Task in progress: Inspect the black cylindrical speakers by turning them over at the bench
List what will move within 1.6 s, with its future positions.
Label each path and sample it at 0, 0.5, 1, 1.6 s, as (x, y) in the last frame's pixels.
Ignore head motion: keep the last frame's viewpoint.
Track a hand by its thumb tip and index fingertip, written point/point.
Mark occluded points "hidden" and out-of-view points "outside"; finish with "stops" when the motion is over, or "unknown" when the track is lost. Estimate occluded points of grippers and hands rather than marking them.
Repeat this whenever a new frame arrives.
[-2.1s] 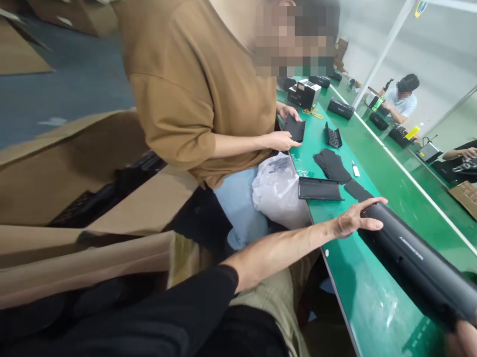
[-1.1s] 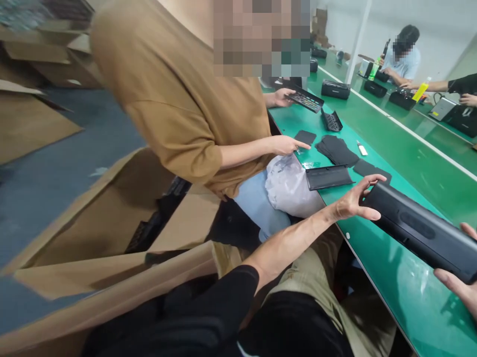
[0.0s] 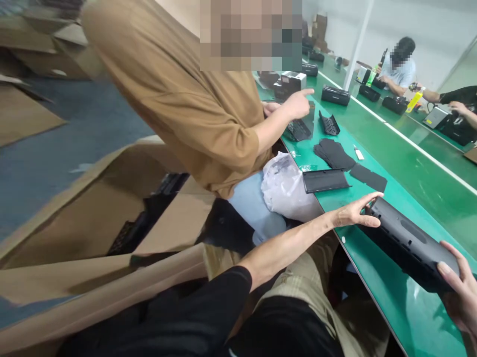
black cylindrical speaker: (410, 243) (406, 243) (404, 230) (399, 226)
left hand: (381, 224)/(385, 197) (382, 219)/(382, 194) (384, 206)/(378, 192) (382, 203)/(374, 191)
right hand: (435, 254)/(438, 240) (437, 255)/(427, 248) (421, 264)/(434, 256) (418, 253)/(421, 257)

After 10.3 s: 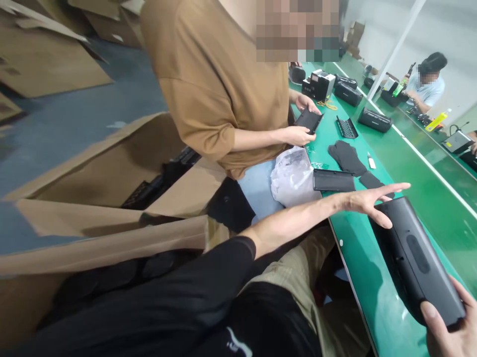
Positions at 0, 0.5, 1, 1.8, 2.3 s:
black cylindrical speaker: (417, 263) (420, 265) (427, 251) (417, 267) (411, 264)
left hand: (390, 231)/(411, 195) (394, 234)/(396, 210) (394, 224)/(404, 204) (384, 242)/(395, 206) (382, 239)/(389, 207)
right hand: (423, 296)/(447, 282) (436, 296)/(466, 279) (413, 274)/(462, 248) (431, 304)/(462, 284) (429, 299)/(455, 282)

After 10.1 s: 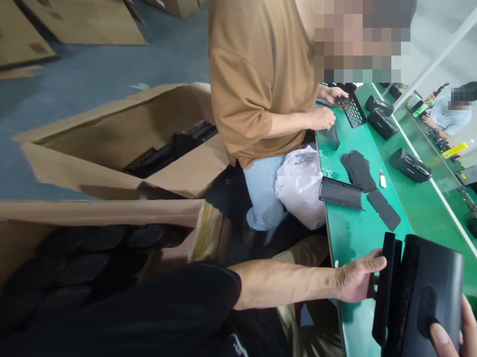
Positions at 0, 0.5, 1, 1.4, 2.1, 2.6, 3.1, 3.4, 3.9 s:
black cylindrical speaker: hidden (416, 296) (411, 282) (418, 300) (439, 321) (427, 318) (421, 335) (413, 325) (406, 316)
left hand: (378, 258)/(387, 258) (391, 277)/(403, 274) (391, 255)/(393, 243) (399, 261)/(403, 225) (405, 262)/(413, 237) (409, 335)/(435, 264) (392, 296)/(407, 251) (400, 286)/(404, 250) (396, 276)/(399, 244)

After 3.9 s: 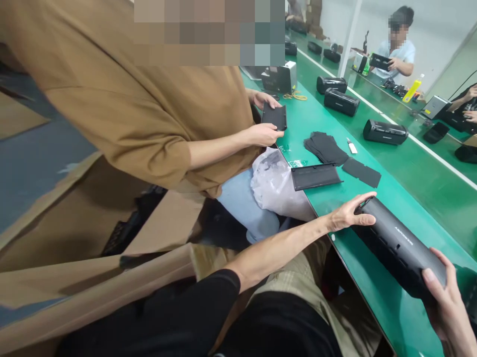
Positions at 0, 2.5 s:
right hand: (424, 263)/(430, 249) (357, 202)/(363, 208)

